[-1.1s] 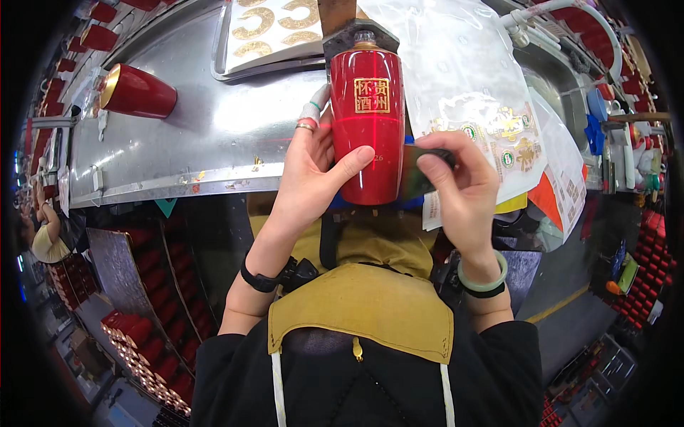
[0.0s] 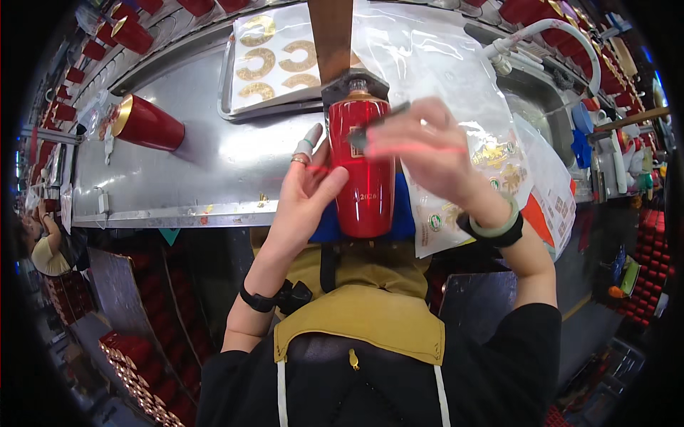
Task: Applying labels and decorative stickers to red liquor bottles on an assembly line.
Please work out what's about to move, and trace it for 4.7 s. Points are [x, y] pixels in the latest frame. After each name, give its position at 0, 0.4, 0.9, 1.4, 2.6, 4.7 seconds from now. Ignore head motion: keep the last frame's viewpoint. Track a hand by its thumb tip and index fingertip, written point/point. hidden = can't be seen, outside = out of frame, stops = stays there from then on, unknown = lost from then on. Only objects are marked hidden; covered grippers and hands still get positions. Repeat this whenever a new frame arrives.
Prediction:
red liquor bottle with gold label: [361, 163] [360, 167] [360, 165] [360, 180] [354, 149] [535, 282]
dark flat scraper card: [383, 120] [393, 156] [337, 88] hidden hidden hidden
left hand: [344, 170]/[319, 128] [343, 133]/[329, 104] [296, 115]/[321, 108] [269, 116]/[303, 113] [245, 112]/[291, 117] [198, 121]/[195, 102]
right hand: [393, 151]/[376, 148] [399, 201]/[382, 194] [371, 114]/[360, 104] [348, 171]/[348, 167] [318, 189]/[325, 182] [544, 287]/[547, 291]

